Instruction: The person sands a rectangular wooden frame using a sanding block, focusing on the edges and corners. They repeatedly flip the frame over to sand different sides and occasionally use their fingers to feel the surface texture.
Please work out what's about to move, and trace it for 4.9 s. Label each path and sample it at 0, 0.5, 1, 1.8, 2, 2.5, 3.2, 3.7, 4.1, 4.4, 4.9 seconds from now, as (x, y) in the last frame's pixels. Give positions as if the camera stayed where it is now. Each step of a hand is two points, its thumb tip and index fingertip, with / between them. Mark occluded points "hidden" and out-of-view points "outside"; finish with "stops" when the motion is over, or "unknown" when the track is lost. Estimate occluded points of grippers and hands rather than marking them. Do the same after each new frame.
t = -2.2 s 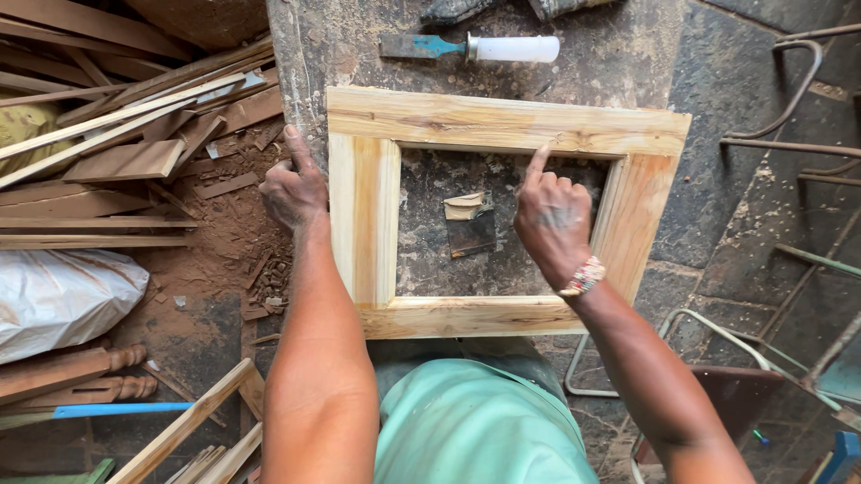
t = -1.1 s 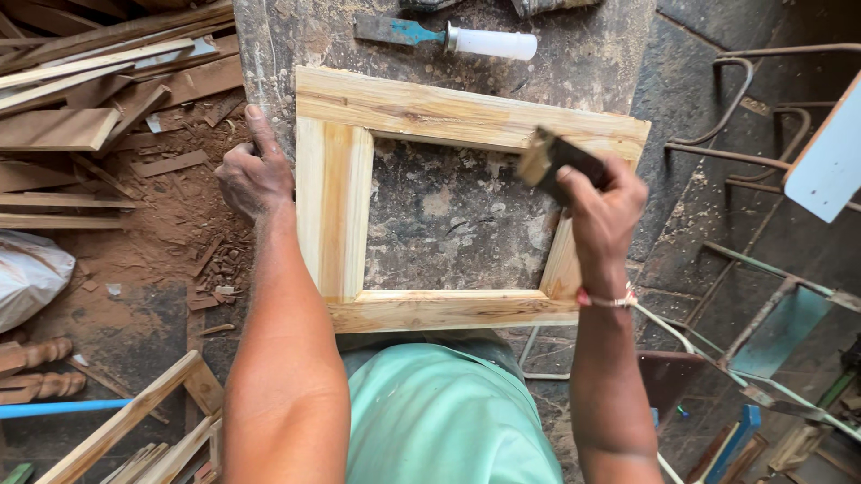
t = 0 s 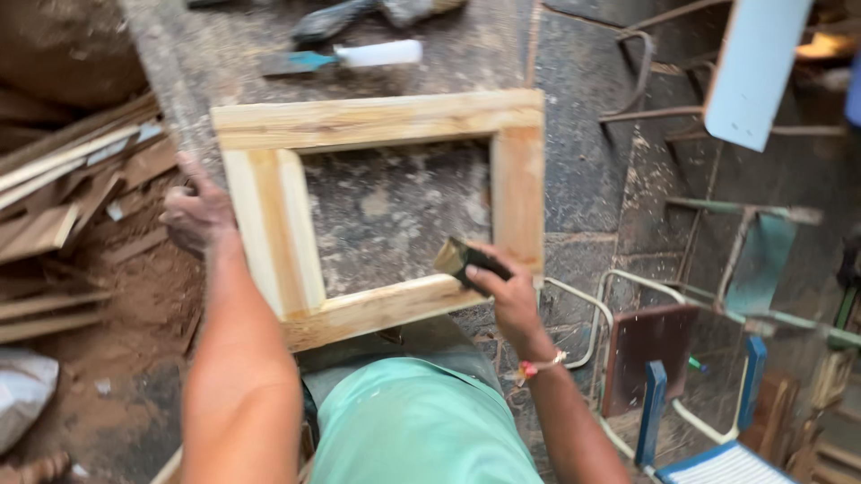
rectangular wooden frame: (397, 212) (397, 212) (397, 195) (472, 260) (476, 255) (431, 260) (385, 212) (385, 220) (380, 226) stops
dark flat sanding block with tan tip: (471, 265) (576, 350) (588, 342) (641, 342) (630, 335) (630, 333) (596, 356) (527, 144) (508, 117) stops
left hand: (182, 154)/(203, 196) (365, 277)/(339, 262) (407, 295)/(418, 265) (477, 259)/(516, 216) (469, 212)/(517, 190) (402, 169)/(440, 113) (391, 128)/(362, 80) (322, 53)/(244, 21) (320, 58)/(241, 36) stops
right hand: (472, 271)/(467, 248) (576, 355)/(577, 334) (591, 343)/(590, 326) (646, 343)/(650, 326) (634, 336)/(636, 321) (633, 337)/(637, 319) (606, 357)/(608, 328) (531, 157)/(521, 127) (529, 131)/(502, 125) (526, 125)/(498, 118) (517, 132)/(487, 123)

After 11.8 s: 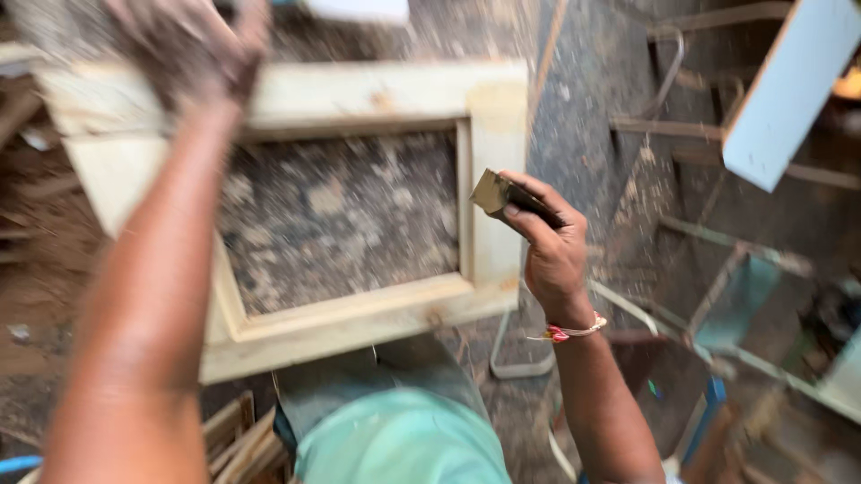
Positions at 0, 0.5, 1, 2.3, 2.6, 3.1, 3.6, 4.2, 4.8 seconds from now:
dark flat sanding block with tan tip: (514, 200) outside outside (183, 148) (154, 193) (153, 98) (185, 136) (155, 138) (162, 180)
left hand: outside outside outside (107, 196)/(185, 229) (93, 199)/(175, 242) (127, 200)/(187, 242) (133, 201)/(188, 241) (118, 204)/(182, 243) (127, 203)/(184, 239)
right hand: (512, 212)/(508, 182) outside outside (189, 154)/(157, 120) (161, 171)/(147, 157) (185, 129)/(150, 115) (187, 143)/(151, 132) (151, 151)/(129, 147) (161, 143)/(149, 150)

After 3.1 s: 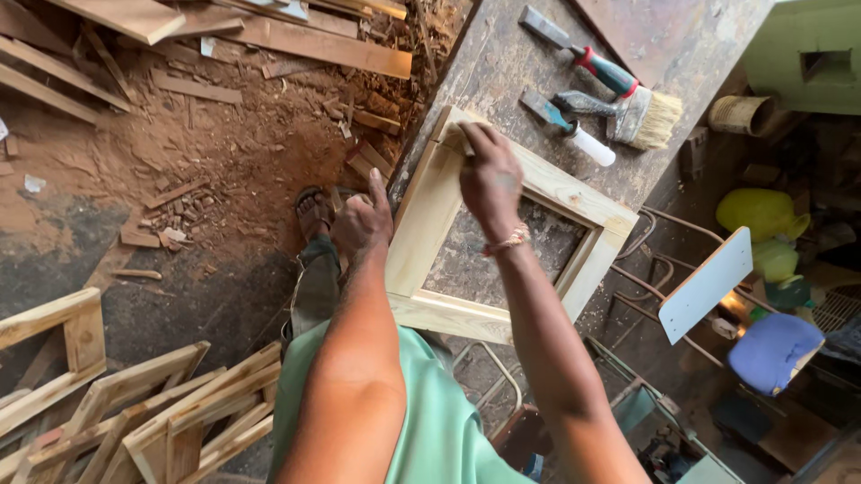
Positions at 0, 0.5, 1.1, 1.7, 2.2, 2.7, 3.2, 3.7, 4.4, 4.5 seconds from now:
dark flat sanding block with tan tip: (468, 138) (475, 169) (463, 162) (442, 183) (485, 144) (439, 169) (460, 148) (440, 157) (481, 188) (523, 184)
right hand: (473, 163)/(456, 144) (471, 172)/(457, 156) (456, 168)/(440, 157) (463, 166)/(445, 163) (481, 158)/(466, 145) (457, 160)/(440, 148) (459, 163)/(454, 149) (449, 164)/(440, 147) (508, 187)/(499, 158) (523, 178)/(518, 152)

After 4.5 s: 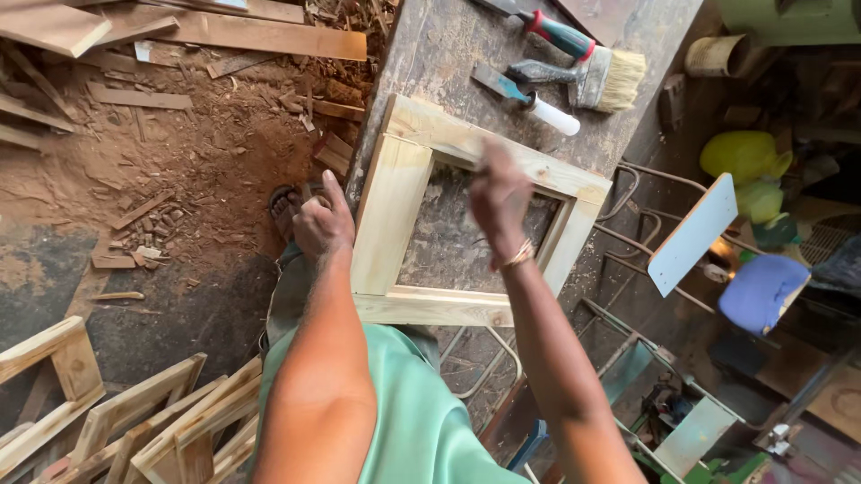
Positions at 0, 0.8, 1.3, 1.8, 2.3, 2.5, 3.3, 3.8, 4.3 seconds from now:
dark flat sanding block with tan tip: (484, 164) (423, 161) (424, 117) (449, 69) (474, 17) outside outside (586, 74) (434, 323)
left hand: (328, 169)/(335, 209) (329, 172)/(335, 210) (333, 167)/(343, 206) (338, 164)/(352, 203) (338, 168)/(350, 205) (332, 171)/(338, 207) (326, 180)/(327, 211) stops
right hand: (483, 158)/(475, 132) (418, 166)/(395, 156) (428, 117)/(415, 126) (382, 129)/(391, 128) (477, 22)/(456, 11) outside outside (593, 103)/(590, 64) (433, 331)/(437, 305)

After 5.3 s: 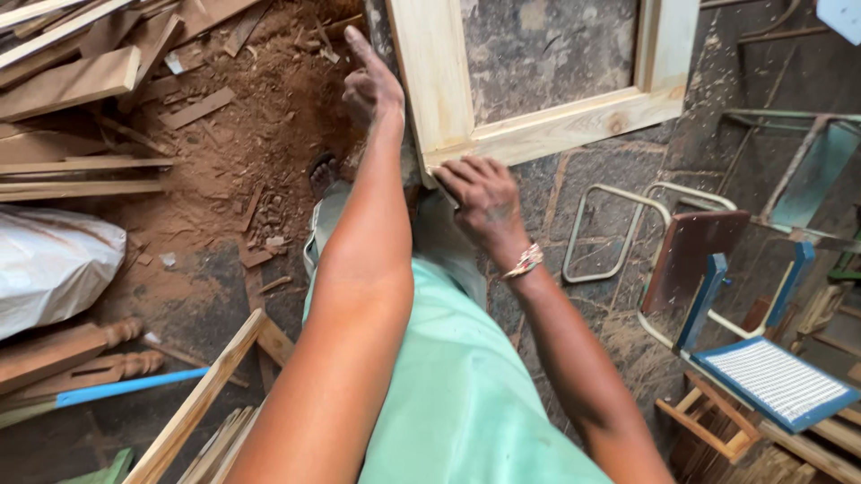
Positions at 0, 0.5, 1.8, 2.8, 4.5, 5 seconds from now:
dark flat sanding block with tan tip: (447, 186) (441, 192) (486, 195) (640, 122) (570, 150) (594, 170)
left hand: (336, 21)/(366, 75) (336, 23)/(369, 74) (317, 28)/(351, 67) (286, 105)/(275, 89) (312, 64)/(295, 96) (321, 48)/(353, 98)
right hand: (460, 188)/(437, 159) (461, 205)/(440, 176) (488, 216)/(483, 185) (647, 133)/(633, 118) (577, 161)/(561, 150) (589, 180)/(587, 152)

